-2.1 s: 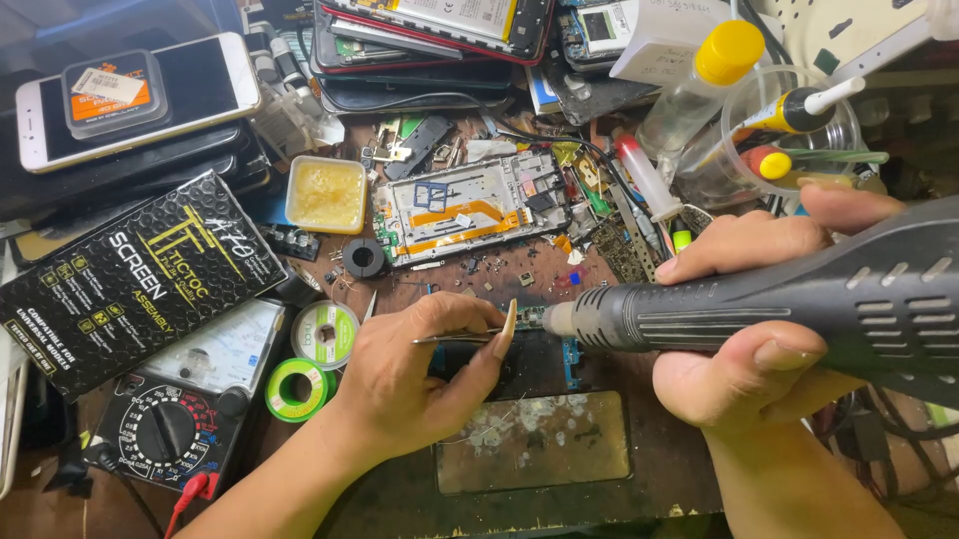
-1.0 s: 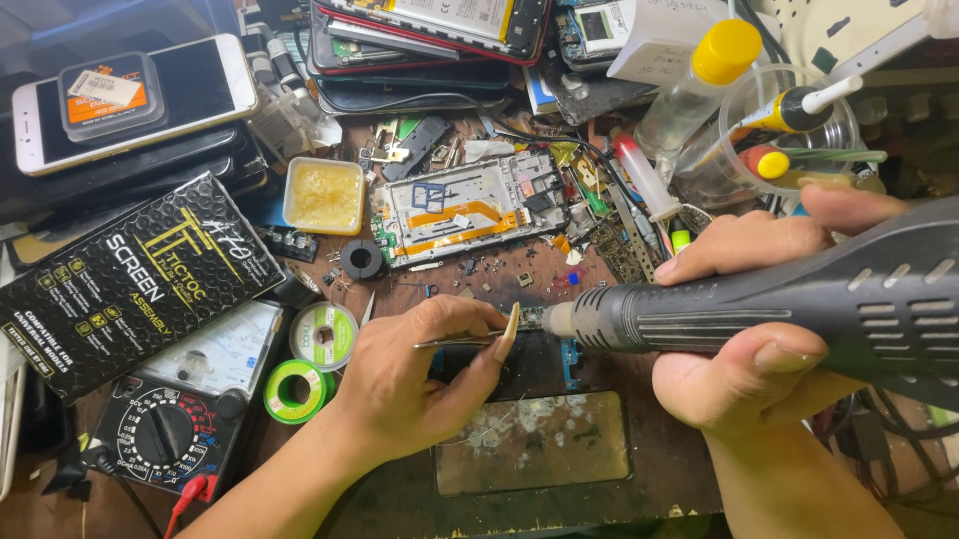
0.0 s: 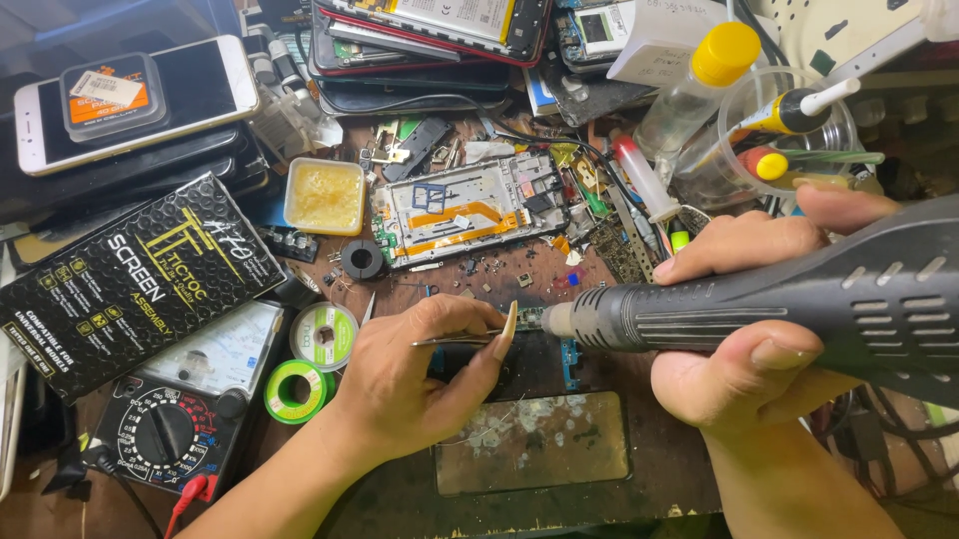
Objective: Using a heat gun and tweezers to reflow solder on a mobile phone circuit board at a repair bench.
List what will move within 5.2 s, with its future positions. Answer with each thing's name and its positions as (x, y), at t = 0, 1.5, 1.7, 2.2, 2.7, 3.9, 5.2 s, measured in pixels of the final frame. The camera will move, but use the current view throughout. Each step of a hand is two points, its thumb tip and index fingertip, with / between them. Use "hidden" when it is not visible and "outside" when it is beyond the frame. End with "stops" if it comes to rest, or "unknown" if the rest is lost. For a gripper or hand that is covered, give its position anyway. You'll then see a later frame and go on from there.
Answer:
right hand: (772, 309)/(678, 294) (772, 308)/(678, 289) (772, 310)/(676, 282) (777, 311)/(678, 286) (792, 305)/(688, 286) (779, 307)/(680, 294) (773, 306)/(679, 287)

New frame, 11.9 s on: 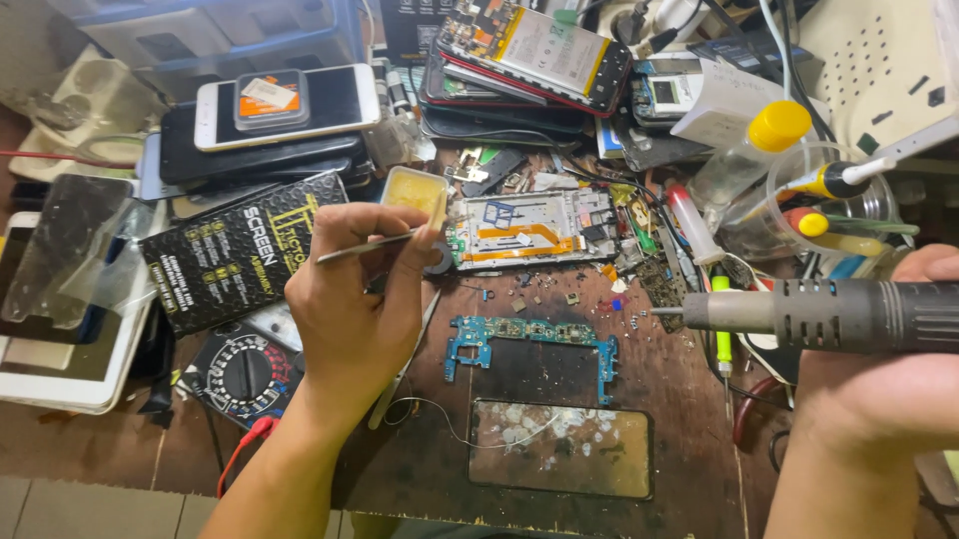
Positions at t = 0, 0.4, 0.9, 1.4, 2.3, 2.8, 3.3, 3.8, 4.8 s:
black hot air gun: (847, 314) (867, 329) (851, 321) (851, 326) (843, 322) (853, 323) (849, 323) (838, 319) (818, 315)
metal tweezers: (375, 244) (509, 341) (529, 334) (533, 338) (534, 336) (533, 335) (526, 334) (525, 331) (519, 323)
left hand: (426, 231)/(395, 232) (545, 348)/(543, 326) (555, 343)/(549, 329) (557, 346)/(550, 331) (559, 341)/(551, 329) (556, 341)/(550, 328) (561, 339)/(553, 326) (556, 341)/(544, 326) (551, 330)/(539, 317)
right hand: outside outside/(949, 304) outside/(898, 297) outside/(929, 266) (900, 328)/(764, 317) (922, 324)/(904, 275) (924, 327)/(907, 272) (900, 322)/(895, 279) (865, 312)/(782, 303)

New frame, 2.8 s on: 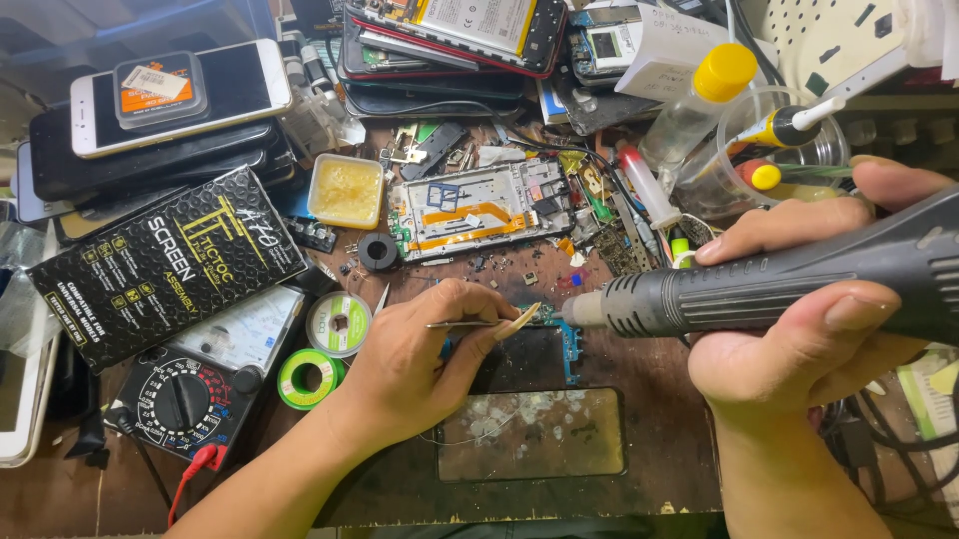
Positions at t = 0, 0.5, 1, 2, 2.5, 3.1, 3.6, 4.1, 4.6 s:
black hot air gun: (794, 283) (791, 284) (780, 280) (760, 276) (761, 281) (755, 298) (727, 288) (753, 285) (750, 285)
metal tweezers: (477, 323) (467, 324) (467, 321) (457, 314) (456, 315) (453, 322) stops
left hand: (502, 327)/(493, 314) (506, 325)/(494, 313) (501, 327)/(485, 314) (493, 317)/(477, 306) (493, 317)/(477, 304) (489, 326)/(474, 318) (487, 323)/(472, 315) (490, 327)/(477, 312) (492, 328)/(481, 309)
right hand: (863, 283)/(846, 223) (864, 286)/(850, 220) (840, 281)/(838, 228) (805, 272)/(726, 265) (800, 287)/(700, 285) (898, 321)/(803, 257) (821, 274)/(744, 249) (811, 290)/(733, 246) (785, 291)/(677, 276)

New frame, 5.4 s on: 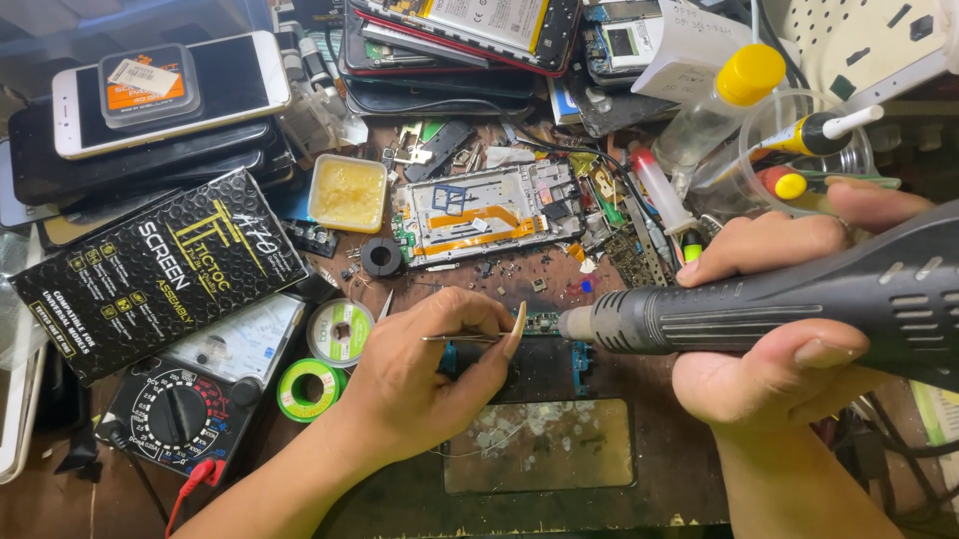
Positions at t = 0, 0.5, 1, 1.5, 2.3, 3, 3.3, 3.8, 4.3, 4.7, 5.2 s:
right hand: (830, 321)/(699, 287) (821, 319)/(693, 283) (814, 299)/(698, 288) (814, 299)/(698, 290) (814, 303)/(696, 285) (811, 303)/(696, 288) (812, 308)/(697, 286) (812, 309)/(693, 284) (809, 308)/(693, 285) (808, 307)/(697, 292) (814, 311)/(694, 282)

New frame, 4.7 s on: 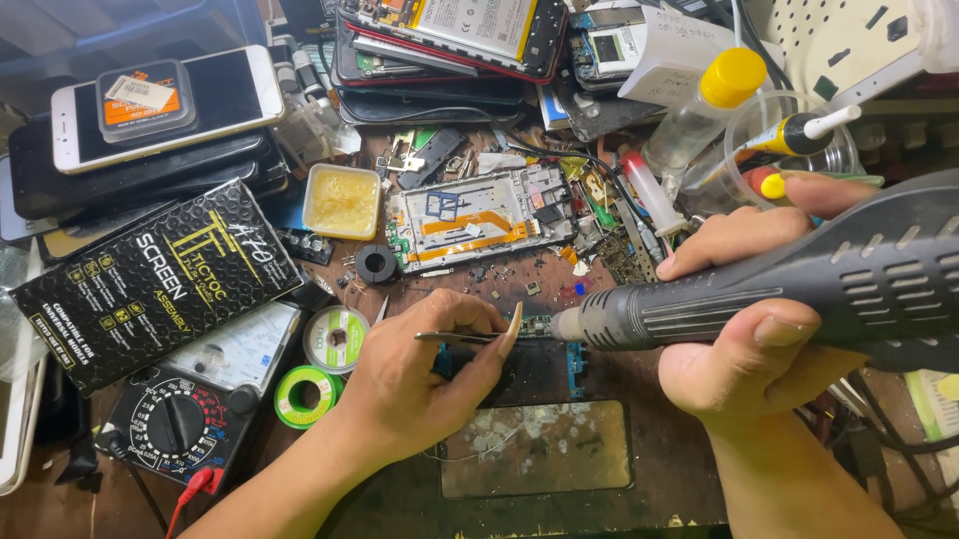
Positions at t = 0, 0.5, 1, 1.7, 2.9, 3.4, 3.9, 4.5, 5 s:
black hot air gun: (773, 295) (776, 294) (771, 296) (778, 294) (755, 300) (743, 298) (754, 303) (772, 297) (769, 298)

